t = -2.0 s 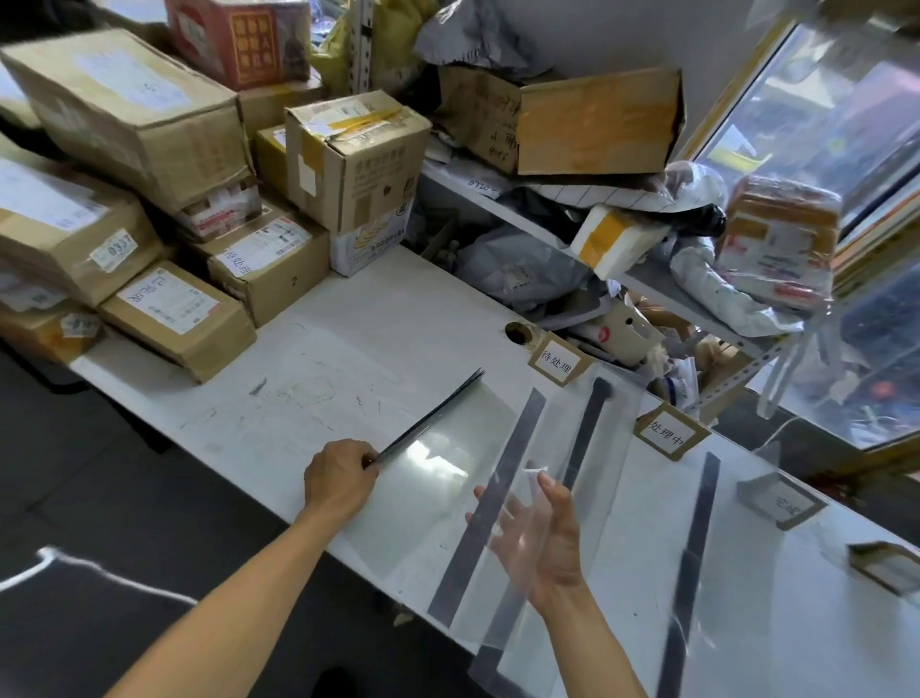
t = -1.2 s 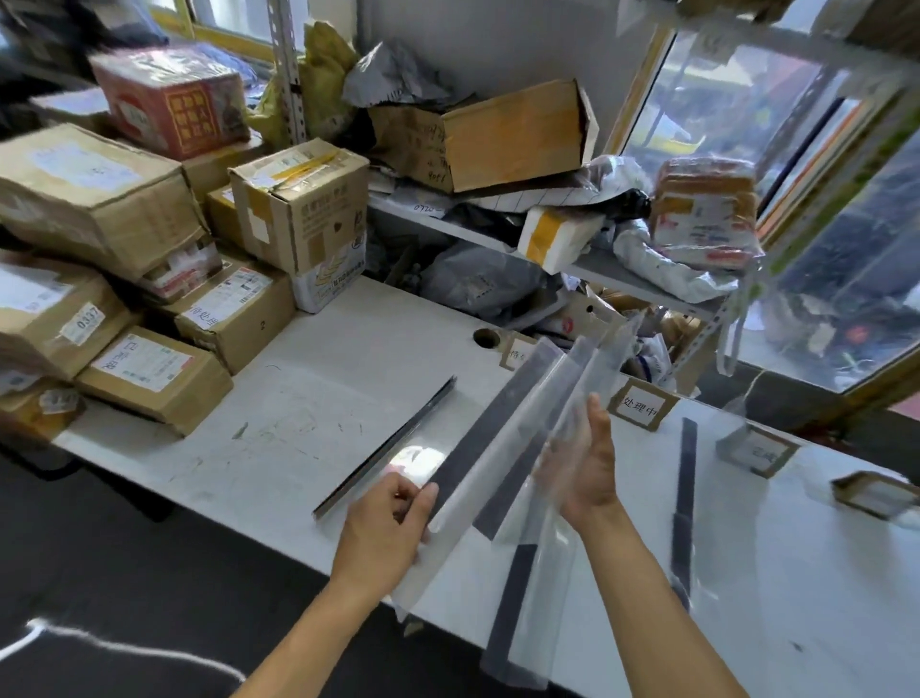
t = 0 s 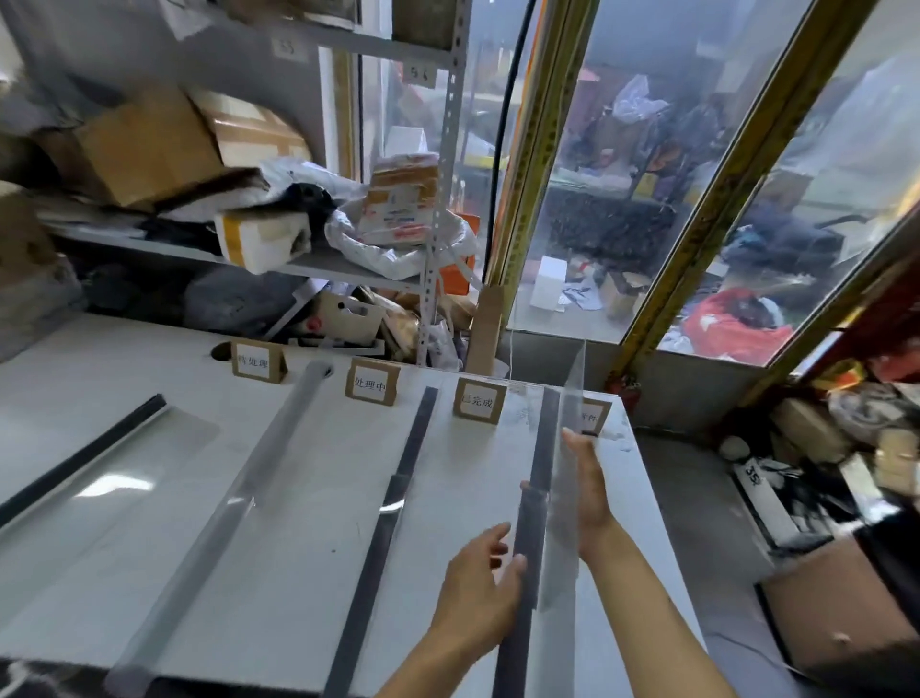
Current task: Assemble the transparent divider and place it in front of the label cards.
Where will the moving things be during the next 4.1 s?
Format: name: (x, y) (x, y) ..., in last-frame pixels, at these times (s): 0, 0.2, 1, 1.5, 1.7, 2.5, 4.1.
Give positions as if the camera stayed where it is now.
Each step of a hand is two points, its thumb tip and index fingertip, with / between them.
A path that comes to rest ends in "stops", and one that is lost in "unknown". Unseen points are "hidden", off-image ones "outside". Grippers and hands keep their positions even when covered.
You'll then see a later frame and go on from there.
transparent divider with black strip: (546, 533) (549, 503) (524, 491) (527, 491) (530, 492) (533, 493) (524, 525)
left hand: (522, 542)/(511, 520) (615, 560)/(577, 501) (547, 547)/(529, 500) (554, 546)/(536, 509) (558, 552)/(543, 515) (584, 548)/(547, 529) outside
right hand: (555, 440)/(529, 444) (548, 420)/(530, 429) (532, 432)/(535, 423) (538, 427)/(540, 422) (541, 429)/(537, 425) (544, 455)/(533, 462) (300, 541)/(307, 498)

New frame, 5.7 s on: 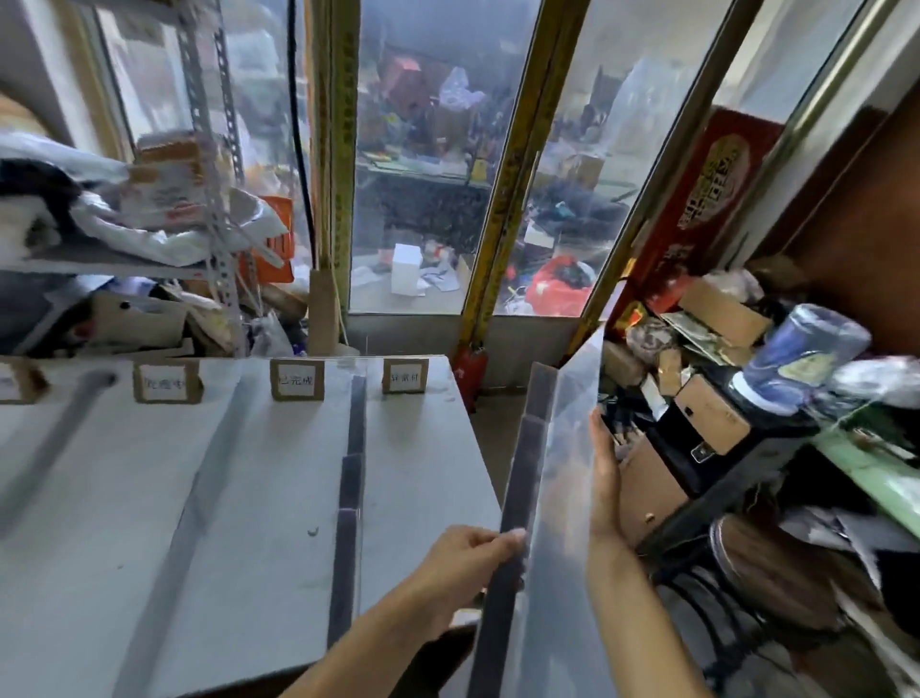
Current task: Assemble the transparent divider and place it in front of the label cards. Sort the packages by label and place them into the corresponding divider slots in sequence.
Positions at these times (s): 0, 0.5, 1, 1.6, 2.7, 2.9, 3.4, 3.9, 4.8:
transparent divider with black strip: (553, 533) (499, 458) (488, 436) (470, 433) (469, 433) (472, 432) (485, 471) hidden hidden
left hand: (526, 539)/(530, 569) (500, 469)/(500, 486) (485, 455)/(465, 452) (508, 481)/(486, 454) (515, 487)/(489, 465) (523, 483)/(487, 465) (293, 577)/(251, 582) unknown

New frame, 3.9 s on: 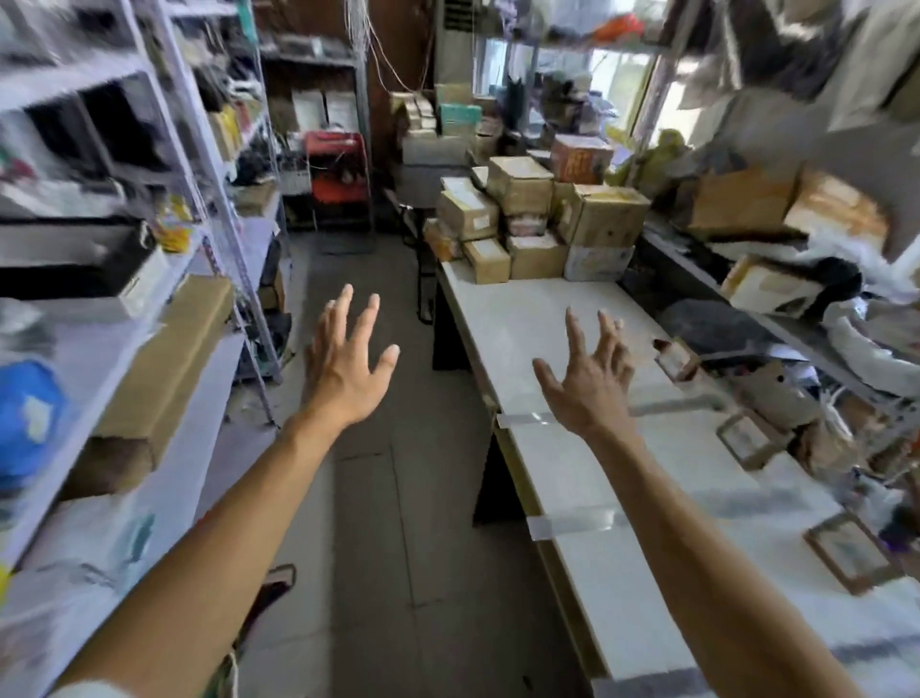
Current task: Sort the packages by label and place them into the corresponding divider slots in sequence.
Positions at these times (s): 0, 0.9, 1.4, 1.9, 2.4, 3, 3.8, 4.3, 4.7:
small cardboard box with white label: hidden (537, 158) (537, 158) (537, 158) (537, 158) (537, 158) (531, 148) (517, 90) (493, 93)
left hand: (391, 347)/(369, 299) (395, 205)/(379, 171) (420, 180)/(413, 155) (422, 151)/(420, 132) (456, 132)/(456, 117) (504, 127)/(512, 126) (530, 129)/(539, 153) (510, 82)/(528, 87) (494, 80)/(506, 89)
right hand: (540, 357)/(572, 308) (458, 227)/(481, 200) (453, 196)/(481, 178) (448, 160)/(474, 147) (480, 134)/(499, 128) (529, 133)/(539, 134) (546, 120)/(551, 156) (523, 69)/(542, 94) (489, 67)/(519, 92)

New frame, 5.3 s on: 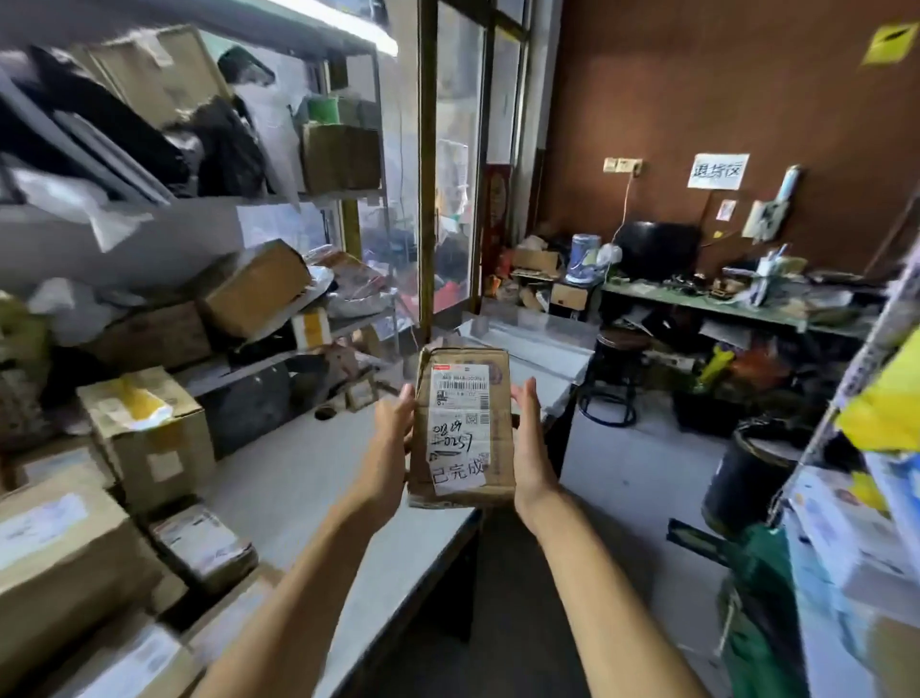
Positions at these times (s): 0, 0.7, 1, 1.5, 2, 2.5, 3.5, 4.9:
small cardboard box with white label: (461, 427) (589, 372) (613, 357) (639, 325) (610, 306) (553, 305) (498, 332) (543, 305)
left hand: (412, 382)/(448, 398) (568, 316)/(570, 349) (599, 305)/(596, 336) (634, 286)/(623, 309) (607, 271)/(595, 296) (541, 284)/(538, 303) (485, 322)/(484, 336) (510, 348)/(485, 355)
right hand: (520, 383)/(501, 378) (625, 341)/(612, 348) (655, 321)/(627, 336) (671, 288)/(641, 306) (631, 274)/(609, 287) (558, 279)/(538, 298) (489, 323)/(479, 340) (492, 347)/(471, 337)

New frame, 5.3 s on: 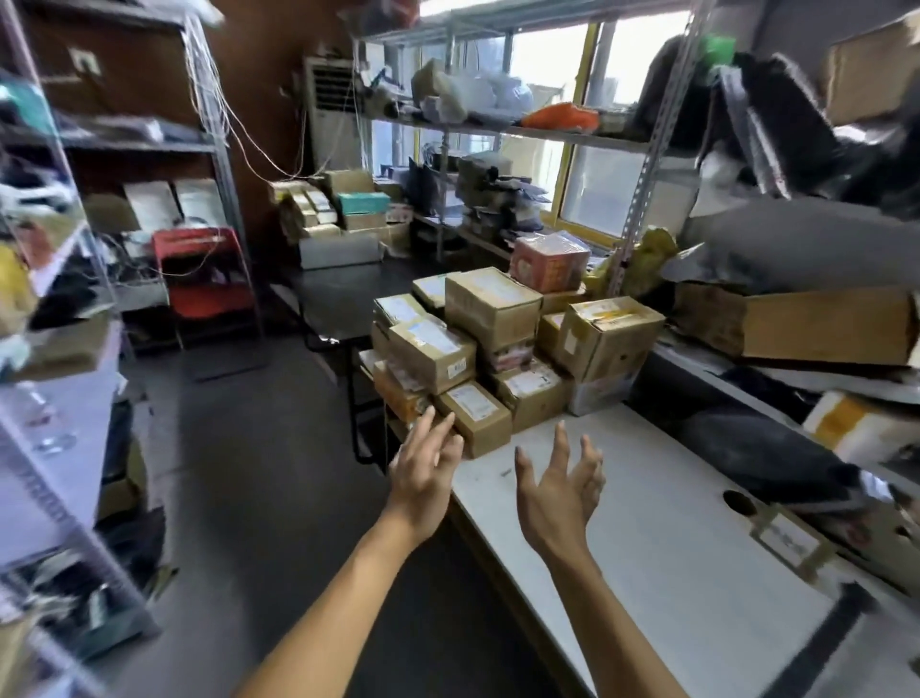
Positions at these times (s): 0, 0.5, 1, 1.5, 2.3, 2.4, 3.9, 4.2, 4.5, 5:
large cardboard box with white label: (492, 307) (492, 307) (492, 307) (492, 307) (489, 304) (492, 305) (530, 519) outside outside hidden
left hand: (461, 435)/(459, 410) (450, 328)/(442, 325) (464, 302)/(456, 295) (464, 265)/(465, 266) (466, 279)/(445, 287) (465, 281)/(446, 289) (559, 419)/(594, 482) (693, 654)/outside outside outside
right hand: (523, 449)/(560, 423) (488, 352)/(515, 340) (495, 327)/(522, 318) (494, 288)/(522, 287) (518, 260)/(531, 276) (508, 261)/(520, 282) (576, 504)/(607, 512) outside unknown

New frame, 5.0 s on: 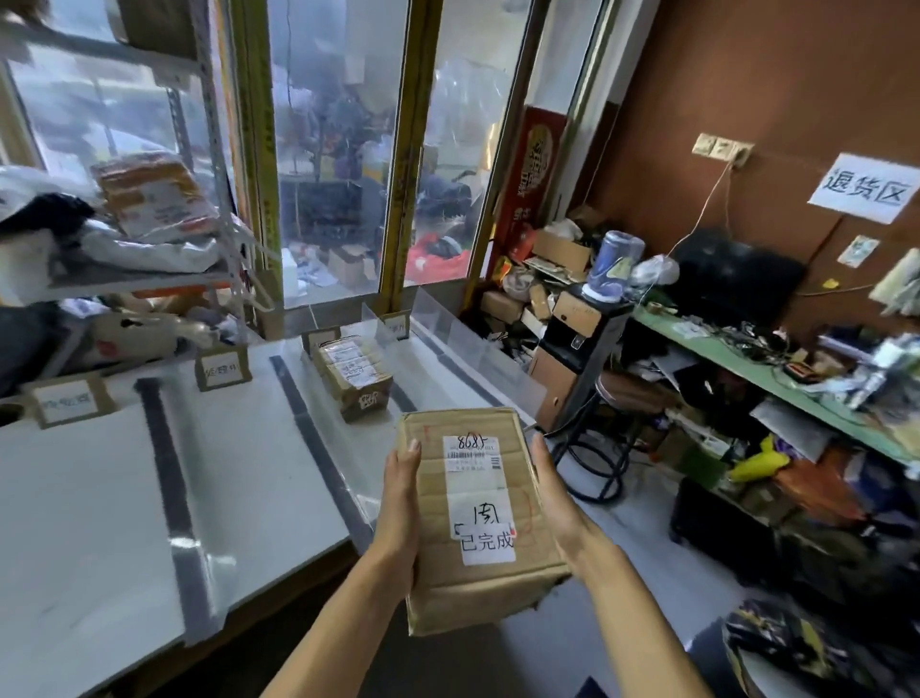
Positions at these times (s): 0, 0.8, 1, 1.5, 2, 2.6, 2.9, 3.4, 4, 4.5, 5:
large cardboard box with white label: (476, 514) (463, 406) (448, 403) (436, 407) (430, 415) (439, 393) (439, 393) hidden hidden hidden hidden
left hand: (416, 438)/(437, 451) (419, 364)/(405, 384) (401, 363)/(404, 383) (387, 370)/(410, 386) (394, 389)/(386, 389) (346, 362)/(306, 349) (18, 554)/outside unknown
right hand: (528, 432)/(509, 422) (483, 346)/(450, 373) (464, 350)/(432, 372) (447, 360)/(421, 383) (424, 384)/(429, 387) (348, 370)/(338, 349) (143, 487)/(115, 428) unknown

